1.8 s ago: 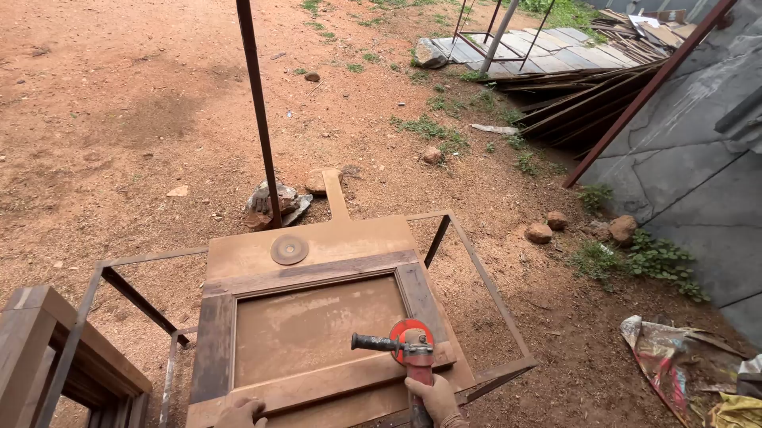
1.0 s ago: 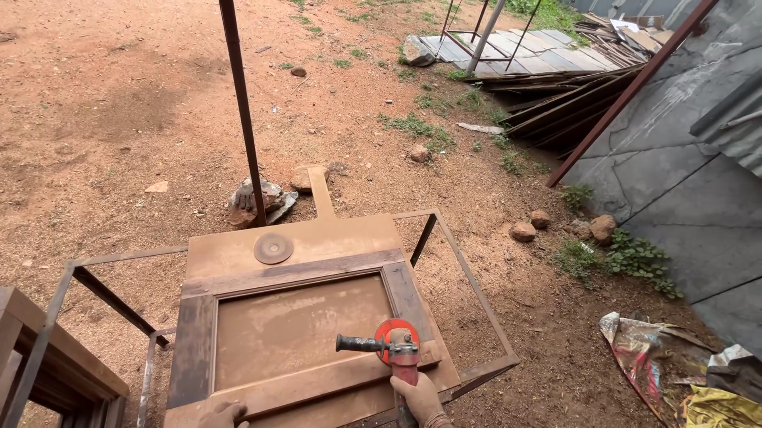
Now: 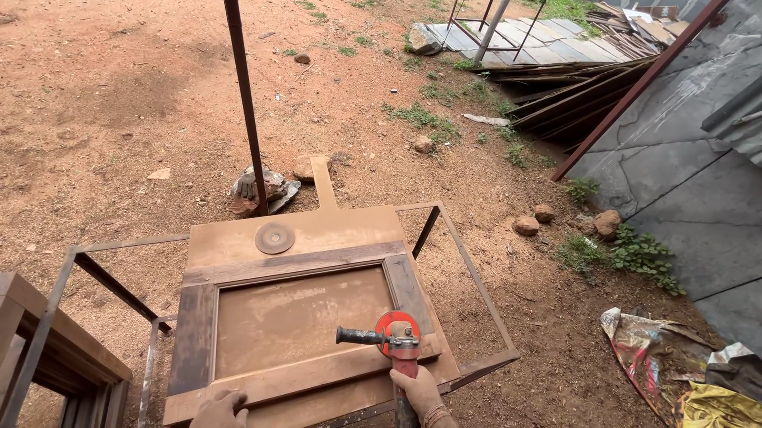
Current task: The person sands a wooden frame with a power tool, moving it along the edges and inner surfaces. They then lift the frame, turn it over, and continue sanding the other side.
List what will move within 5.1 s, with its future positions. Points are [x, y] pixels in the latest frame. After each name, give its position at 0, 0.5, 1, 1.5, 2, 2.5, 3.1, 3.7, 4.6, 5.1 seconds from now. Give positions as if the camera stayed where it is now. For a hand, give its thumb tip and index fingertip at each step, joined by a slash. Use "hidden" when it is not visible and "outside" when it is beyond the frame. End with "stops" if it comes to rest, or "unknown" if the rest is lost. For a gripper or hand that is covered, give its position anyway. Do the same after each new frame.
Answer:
red angle grinder with orange sanding disc: [402, 352] [404, 353] [404, 354] [404, 352] [403, 350] [404, 346] [446, 331] [445, 337] [272, 389] [253, 357]
left hand: [244, 415]/[242, 397] [247, 416]/[242, 400] [246, 417]/[244, 402] [247, 414]/[243, 401] [248, 413]/[244, 398] [252, 410]/[245, 399] [408, 400]/[409, 397] outside/[412, 403] outside/[226, 427] [207, 394]/[208, 389]
right hand: [393, 371]/[396, 374] [393, 373]/[397, 376] [393, 374]/[397, 376] [393, 372]/[397, 374] [393, 369]/[395, 371] [391, 375]/[400, 369] [436, 351]/[420, 336] [431, 357]/[431, 351] [294, 425]/[297, 399] [275, 386]/[283, 366]

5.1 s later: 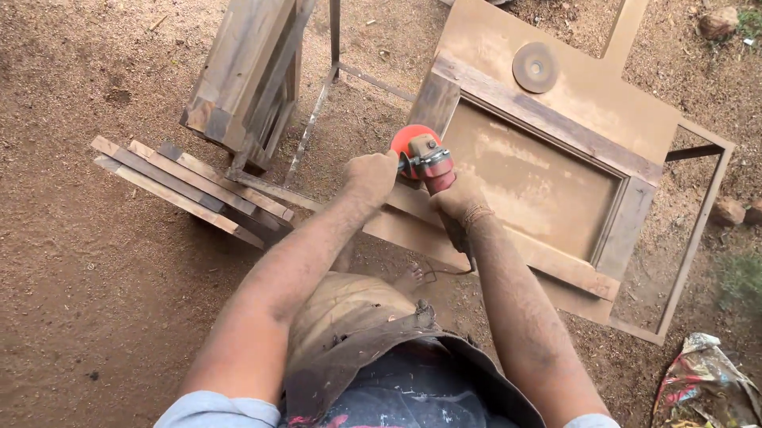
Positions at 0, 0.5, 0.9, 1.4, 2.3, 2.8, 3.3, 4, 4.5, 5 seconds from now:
red angle grinder with orange sanding disc: [433, 168] [413, 214] [457, 237] [534, 274] [414, 185] [408, 214] [472, 247] [560, 300] [550, 307] [411, 227]
left hand: [385, 171]/[386, 166] [363, 233]/[359, 224] [407, 246]/[405, 236] [490, 259]/[495, 247] [363, 186]/[361, 181] [358, 222]/[354, 219] [425, 249]/[420, 245] [518, 286]/[516, 280] [512, 291]/[510, 283] [359, 234]/[356, 229]
right hand: [434, 206]/[444, 190] [420, 255]/[424, 232] [459, 279]/[466, 260] [514, 305]/[522, 291] [427, 200]/[432, 196] [425, 233]/[427, 227] [484, 270]/[482, 261] [565, 324]/[558, 315] [556, 331]/[544, 326] [428, 253]/[427, 244]

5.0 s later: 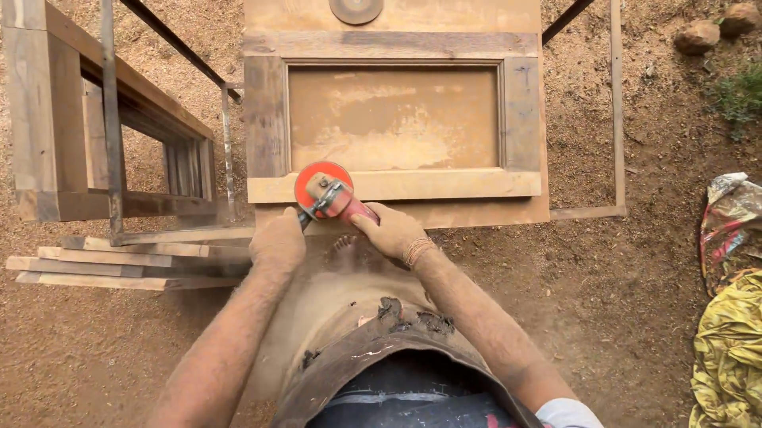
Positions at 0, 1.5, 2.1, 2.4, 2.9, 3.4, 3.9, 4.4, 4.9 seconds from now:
red angle grinder with orange sanding disc: [337, 201] [513, 218] [535, 210] [493, 203] [525, 231] [534, 218] [530, 149] [490, 63] [338, 46]
left hand: [293, 229]/[291, 225] [465, 225]/[461, 216] [485, 204]/[483, 201] [442, 206]/[439, 203] [476, 221]/[476, 217] [486, 202]/[486, 197] [473, 145]/[477, 140] [436, 69]/[439, 65] [292, 70]/[295, 72]
right hand: [353, 220]/[360, 210] [529, 242]/[524, 237] [542, 232]/[534, 231] [507, 227]/[503, 221] [531, 256]/[524, 252] [540, 241]/[532, 239] [539, 169]/[528, 172] [501, 80]/[493, 93] [352, 57]/[357, 69]

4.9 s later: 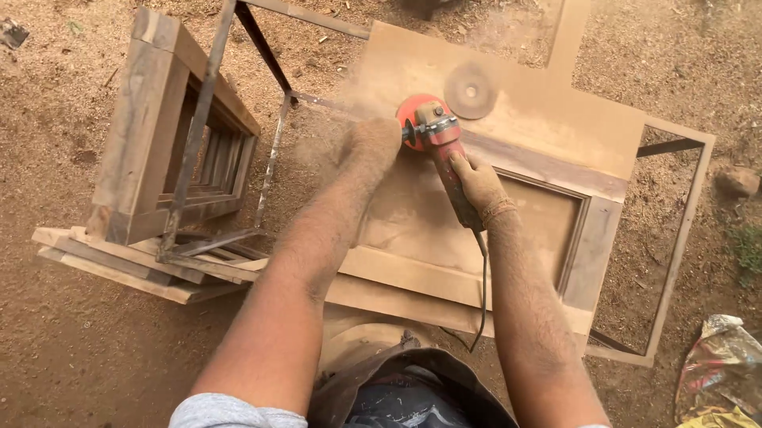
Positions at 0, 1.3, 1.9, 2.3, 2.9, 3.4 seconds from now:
red angle grinder with orange sanding disc: [441, 136] [350, 253] [407, 155] [411, 152] [364, 248] [364, 251]
left hand: [386, 141]/[386, 140] [305, 273]/[303, 272] [353, 160]/[356, 164] [359, 162]/[360, 157] [317, 264]/[317, 261] [319, 270]/[321, 265]
right hand: [454, 156]/[450, 160] [369, 274]/[375, 257] [421, 171]/[420, 170] [424, 167]/[421, 163] [382, 274]/[383, 256] [382, 273]/[388, 258]

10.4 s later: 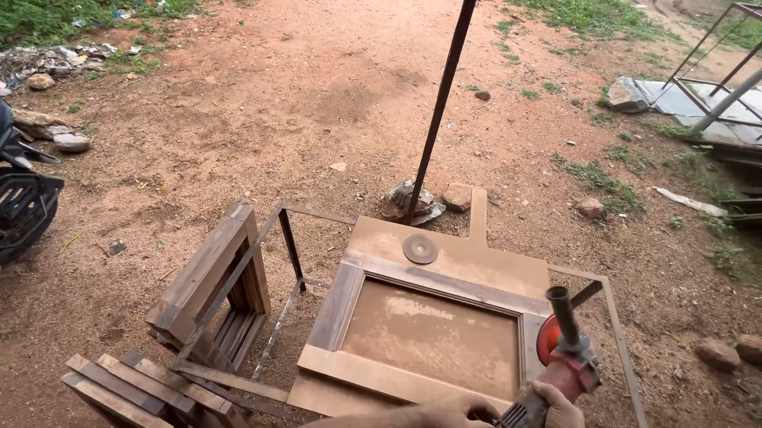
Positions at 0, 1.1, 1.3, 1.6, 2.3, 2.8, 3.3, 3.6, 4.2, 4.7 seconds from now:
red angle grinder with orange sanding disc: [567, 373] [328, 302] [361, 282] [429, 294] [511, 323] [493, 319] [385, 283] [342, 278] [408, 295] [494, 320]
right hand: [539, 384]/[535, 384] [334, 334]/[343, 320] [361, 311]/[370, 303] [424, 322]/[432, 316] [507, 353]/[514, 348] [487, 348]/[494, 346] [385, 312]/[393, 308] [348, 308]/[358, 299] [408, 324]/[414, 317] [489, 353]/[497, 350]

